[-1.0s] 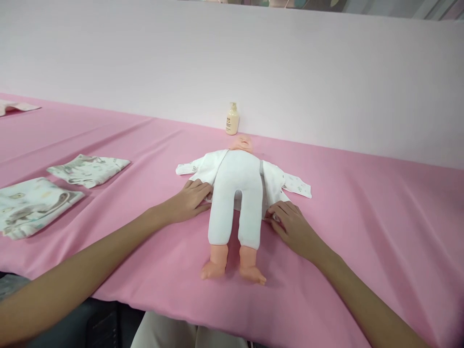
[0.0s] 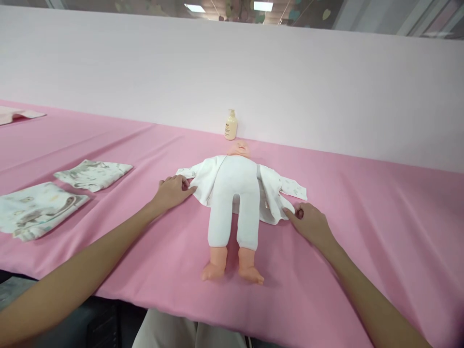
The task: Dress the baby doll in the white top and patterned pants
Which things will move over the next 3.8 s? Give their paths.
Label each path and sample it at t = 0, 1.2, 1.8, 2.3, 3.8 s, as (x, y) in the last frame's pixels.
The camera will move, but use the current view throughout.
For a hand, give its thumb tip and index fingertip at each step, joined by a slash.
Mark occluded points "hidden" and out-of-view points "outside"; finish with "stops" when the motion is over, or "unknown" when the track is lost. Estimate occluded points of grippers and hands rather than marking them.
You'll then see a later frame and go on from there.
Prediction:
right hand: (285, 208)/(296, 215) (273, 163)/(276, 165) (281, 198)/(277, 182) (294, 205)/(302, 212) (301, 204)/(296, 196)

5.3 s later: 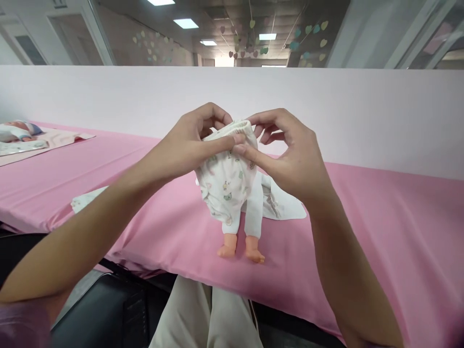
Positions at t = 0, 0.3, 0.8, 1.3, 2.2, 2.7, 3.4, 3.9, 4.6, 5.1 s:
patterned baby pants: (227, 174) (235, 163) (252, 159) (271, 161) (262, 148) (231, 171) (242, 165) (241, 189) (250, 182) (239, 172)
left hand: (244, 138)/(233, 131) (257, 85)/(256, 129) (248, 111)/(263, 127) (262, 169)/(266, 141) (236, 112)/(226, 97) (245, 125)/(239, 122) (230, 119)/(217, 126) (240, 135)/(234, 135) (241, 138)/(241, 149) (238, 122)/(243, 131)
right hand: (236, 150)/(243, 129) (251, 129)/(258, 129) (277, 122)/(272, 106) (311, 113)/(305, 107) (360, 99)/(319, 106) (262, 162)/(263, 162) (283, 135)/(281, 140) (259, 187)/(246, 170) (263, 140)/(265, 162) (251, 200)/(250, 198)

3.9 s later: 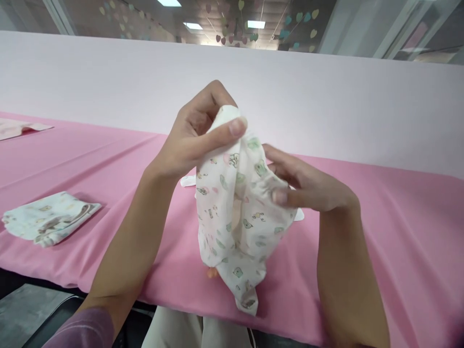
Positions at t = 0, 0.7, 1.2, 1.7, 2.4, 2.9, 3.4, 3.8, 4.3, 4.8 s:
patterned baby pants: (238, 203) (252, 194) (235, 178) (247, 178) (245, 188) (248, 165) (255, 162) (261, 167) (227, 248) (223, 266)
left hand: (239, 122)/(227, 124) (239, 128)/(237, 145) (233, 104)/(239, 118) (237, 119)/(243, 129) (246, 138)/(244, 151) (233, 152)/(230, 146) (233, 170)/(227, 167) (254, 182)/(246, 172) (213, 254)/(210, 271) (210, 268)/(209, 264)
right hand: (267, 203)/(244, 176) (276, 131)/(272, 165) (253, 219)/(250, 212) (249, 192)/(233, 184) (256, 221)/(237, 196) (254, 165)/(233, 163) (287, 152)/(272, 175) (260, 159)/(257, 144) (229, 247)/(233, 242) (226, 263)/(228, 251)

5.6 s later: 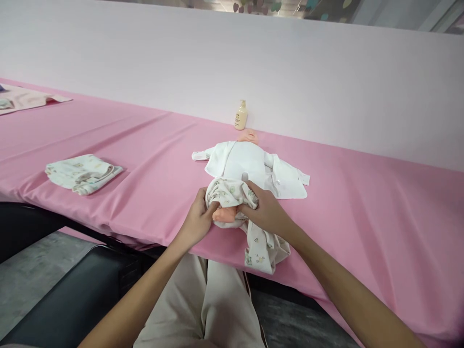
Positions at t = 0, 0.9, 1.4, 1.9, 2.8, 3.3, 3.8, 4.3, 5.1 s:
patterned baby pants: (239, 203) (254, 213) (257, 211) (254, 211) (256, 213) (256, 207) (255, 204) (256, 196) (266, 227)
left hand: (219, 197)/(218, 193) (267, 189)/(260, 188) (248, 203)/(252, 203) (244, 209)/(253, 209) (257, 194)/(259, 198) (255, 200)/(258, 204) (240, 213)/(249, 210) (255, 208)/(252, 205) (257, 229)/(259, 213)
right hand: (240, 204)/(240, 198) (273, 206)/(257, 199) (270, 194)/(258, 189) (270, 197)/(261, 188) (270, 223)/(252, 208) (269, 211)/(254, 207) (274, 201)/(261, 201) (272, 193)/(268, 187) (279, 230)/(273, 230)

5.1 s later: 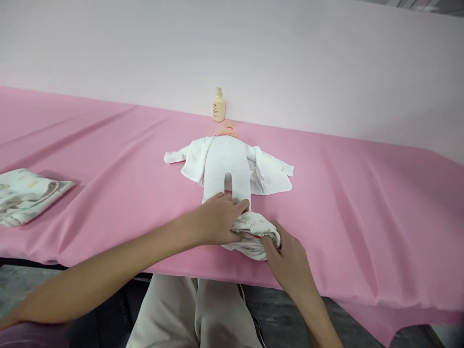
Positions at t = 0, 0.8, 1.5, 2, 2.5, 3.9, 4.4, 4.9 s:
patterned baby pants: (252, 232) (245, 222) (238, 209) (235, 215) (227, 203) (226, 209) (225, 201) (225, 204)
baby doll: (228, 169) (228, 170) (224, 170) (225, 170) (222, 160) stops
left hand: (241, 236)/(243, 217) (235, 221)/(235, 204) (232, 209)/(235, 197) (224, 217)/(222, 198) (208, 188)/(206, 187) (202, 170)/(203, 189) (203, 156)/(199, 166) (207, 159)/(212, 166)
right hand: (265, 233)/(259, 233) (252, 225)/(246, 215) (255, 203)/(245, 200) (259, 202)/(251, 197) (241, 177)/(242, 172) (251, 172)/(247, 181) (244, 158)/(245, 164) unknown

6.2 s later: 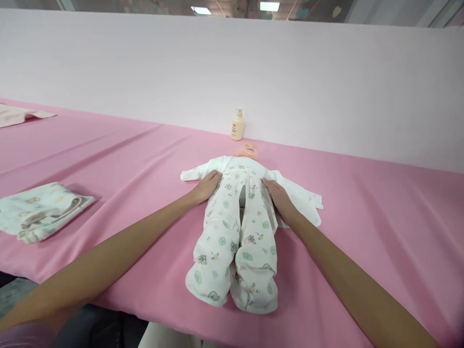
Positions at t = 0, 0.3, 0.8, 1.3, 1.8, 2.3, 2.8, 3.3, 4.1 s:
patterned baby pants: (237, 235) (237, 232) (237, 231) (234, 228) (235, 221) (232, 224) (231, 220) (232, 219) (235, 218)
white baby top: (290, 193) (290, 193) (290, 193) (290, 193) (290, 193) (290, 193) (290, 193) (281, 209) (287, 208)
left hand: (224, 173)/(220, 182) (223, 176)/(224, 181) (221, 171)/(217, 178) (224, 168)/(220, 175) (225, 174)/(226, 176) (223, 164)/(220, 172) (228, 160)/(225, 161) (219, 187)/(221, 178) (226, 183)/(223, 177)
right hand: (262, 178)/(265, 189) (266, 178)/(258, 185) (266, 177)/(266, 183) (261, 172)/(265, 182) (264, 176)/(260, 183) (267, 171)/(265, 181) (259, 163)/(263, 167) (266, 183)/(267, 182) (267, 182)/(266, 181)

